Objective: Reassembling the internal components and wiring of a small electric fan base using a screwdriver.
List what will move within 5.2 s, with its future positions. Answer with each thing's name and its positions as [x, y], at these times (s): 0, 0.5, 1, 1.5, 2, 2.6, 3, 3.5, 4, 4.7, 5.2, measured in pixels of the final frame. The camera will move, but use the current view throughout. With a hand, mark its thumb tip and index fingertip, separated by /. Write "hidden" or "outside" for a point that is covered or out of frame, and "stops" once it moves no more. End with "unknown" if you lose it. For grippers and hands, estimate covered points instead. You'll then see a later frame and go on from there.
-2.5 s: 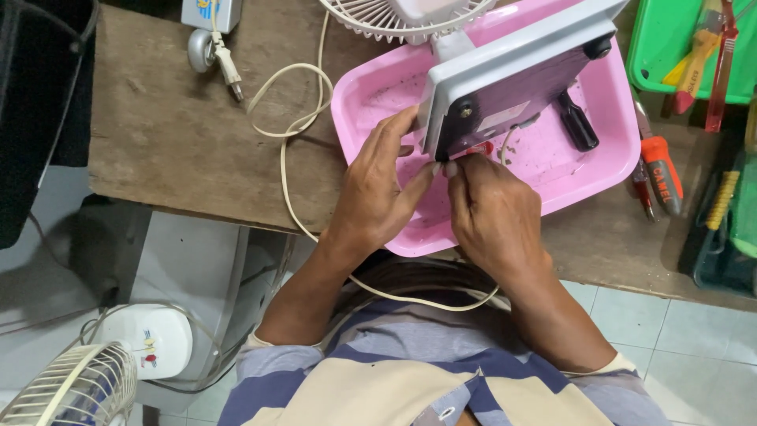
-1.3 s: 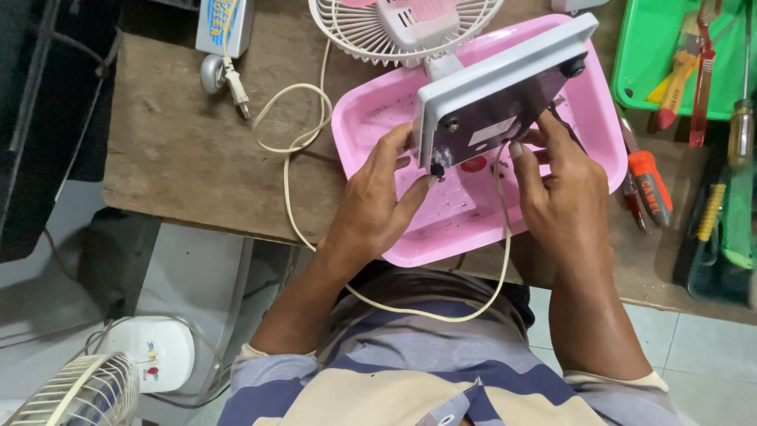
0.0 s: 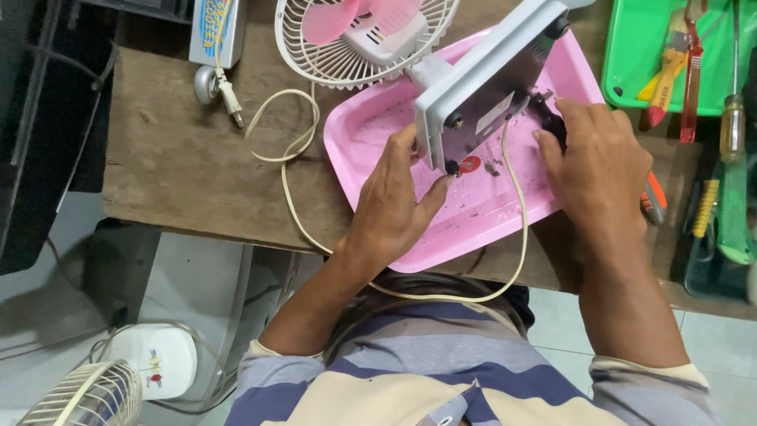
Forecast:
black-handled screwdriver: [538, 106] [542, 105] [572, 134] [572, 232] [537, 263] [544, 222] [523, 222] [518, 227] stops
left hand: [450, 182]/[427, 129] [451, 185]/[424, 130] [445, 183]/[413, 121] [537, 230]/[563, 211] [496, 268]/[460, 264] [420, 189]/[393, 141] [445, 188]/[409, 116] [451, 183]/[423, 121] [450, 181]/[424, 124] stops
right hand: [541, 133]/[563, 104] [551, 133]/[563, 107] [601, 158]/[588, 142] [614, 240]/[584, 230] [567, 288]/[551, 251] [556, 249]/[564, 221] [534, 243]/[541, 225] [531, 247]/[535, 229] [529, 247]/[534, 229] stops

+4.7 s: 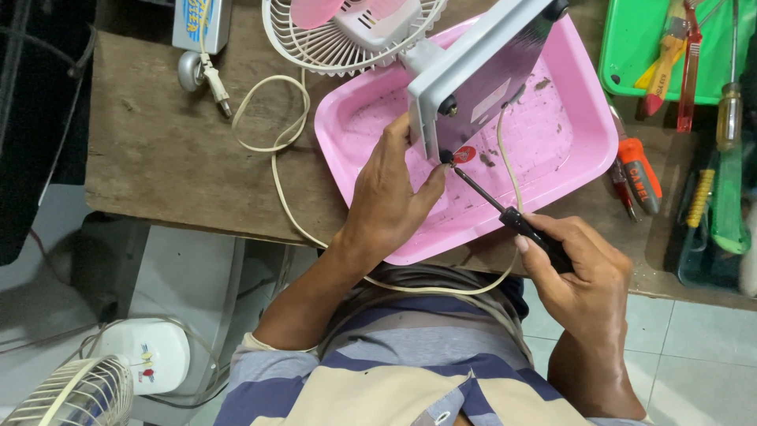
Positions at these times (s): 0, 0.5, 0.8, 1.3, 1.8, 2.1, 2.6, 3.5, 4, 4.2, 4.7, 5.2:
right hand: [523, 237]/[528, 218] [519, 236]/[528, 217] [514, 243]/[530, 220] [516, 242]/[529, 219] [517, 242]/[522, 221] [508, 244]/[527, 223] [507, 244]/[522, 221] [514, 224]/[525, 214] [504, 233]/[513, 216] [507, 228]/[516, 211] [508, 230]/[511, 214] [505, 224]/[513, 211]

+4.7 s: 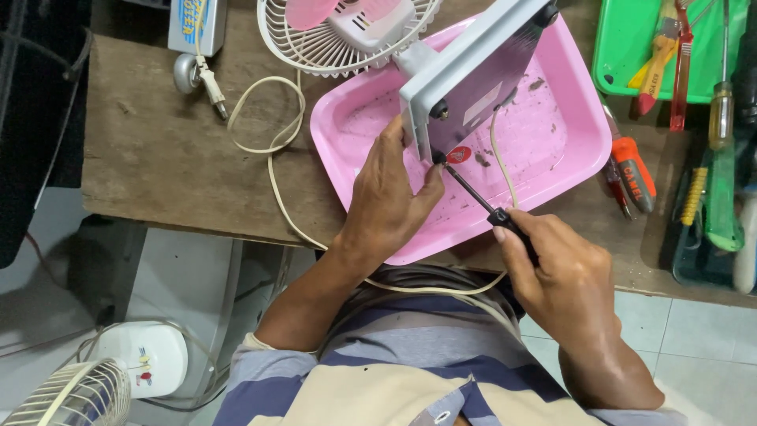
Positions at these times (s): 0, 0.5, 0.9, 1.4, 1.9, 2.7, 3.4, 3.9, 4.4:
black-handled screwdriver: [498, 217] [499, 214] [505, 210] [505, 212] [508, 212] [507, 214] [502, 217] [522, 218] [585, 119]
right hand: [505, 229]/[507, 213] [501, 223]/[509, 209] [507, 222]/[509, 203] [505, 221]/[511, 201] [512, 222]/[516, 203] [509, 222]/[514, 208] [498, 230]/[506, 205] [527, 219]/[515, 191] [571, 124]/[584, 107]

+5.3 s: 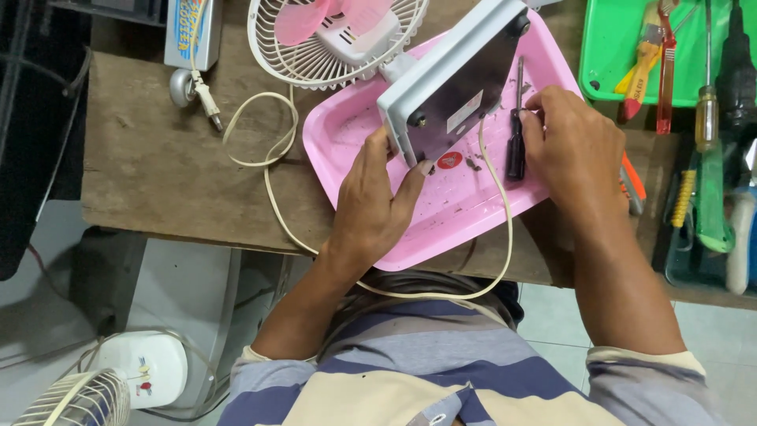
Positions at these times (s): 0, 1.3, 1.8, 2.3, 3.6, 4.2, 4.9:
small white desk fan with pink blades: [438, 73] [437, 72] [439, 75] [428, 77] stops
small black rubber foot: [595, 84] [595, 84] [595, 84] [595, 84] [592, 75] [538, 149] [483, 187]
left hand: [428, 167]/[402, 125] [415, 160]/[406, 124] [419, 164]/[404, 124] [426, 171]/[396, 132] [367, 158]/[368, 169] [503, 210]/[497, 188] [480, 196]/[486, 170]
right hand: [526, 116]/[535, 111] [438, 179]/[443, 174] [436, 181]/[444, 184] [465, 202]/[474, 204] [630, 86]/[622, 106] [549, 150]/[535, 146] [498, 185]/[481, 184]

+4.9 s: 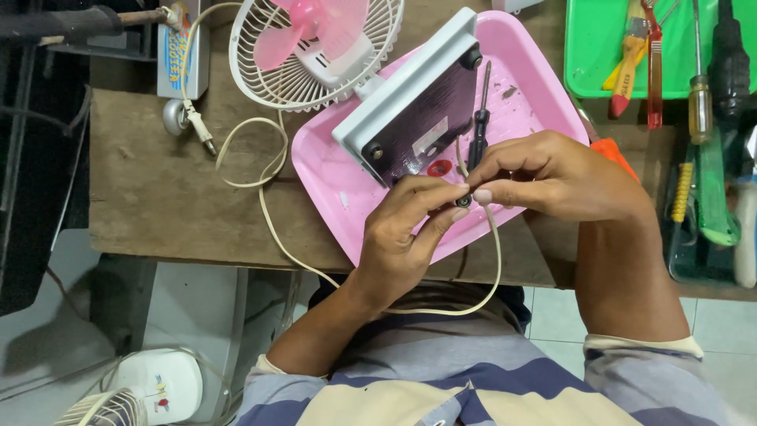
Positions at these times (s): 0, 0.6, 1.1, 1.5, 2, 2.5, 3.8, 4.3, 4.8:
small black rubber foot: [464, 200] [461, 207] [453, 206] [449, 206] [450, 209] [443, 218] [428, 223] [422, 215] [424, 214]
left hand: [461, 209]/[464, 184] [461, 216]/[456, 192] [450, 211]/[451, 192] [450, 211]/[447, 192] [449, 214]/[448, 195] [443, 222]/[442, 206] [429, 224]/[433, 215] [423, 218]/[427, 207] [421, 218]/[428, 207]
right hand: [481, 196]/[466, 195] [472, 208]/[468, 214] [466, 207]/[472, 215] [458, 206]/[463, 213] [459, 209]/[457, 210] [459, 218]/[459, 216] [442, 227]/[416, 214] [436, 214]/[430, 208] [436, 215]/[427, 205]

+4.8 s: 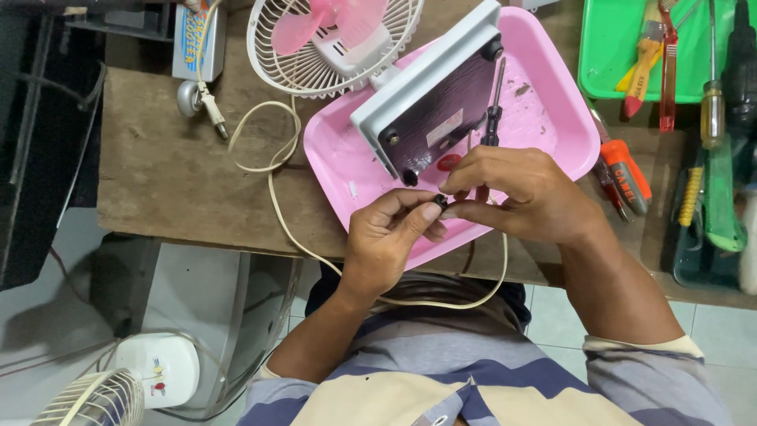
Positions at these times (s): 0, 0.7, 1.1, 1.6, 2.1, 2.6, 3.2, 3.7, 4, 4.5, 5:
small black rubber foot: [440, 201] [450, 209] [458, 215] [460, 221] [483, 188] hidden hidden hidden [467, 206] [481, 198] hidden
left hand: [433, 208]/[439, 199] [440, 212]/[446, 213] [448, 221]/[455, 226] [453, 229]/[456, 227] [444, 226]/[436, 218] [438, 217]/[444, 232] [441, 222]/[437, 208] [440, 221]/[439, 208] [445, 224]/[443, 212] [430, 213]/[444, 201] [454, 212]/[463, 202]
right hand: [449, 205]/[441, 194] [450, 215]/[441, 202] [459, 222]/[448, 210] [461, 225]/[455, 212] [485, 194]/[483, 191] [448, 223]/[438, 218] [454, 221]/[450, 222] [476, 200]/[453, 190] [475, 206]/[467, 194] [487, 195]/[484, 186] [466, 206]/[454, 194]

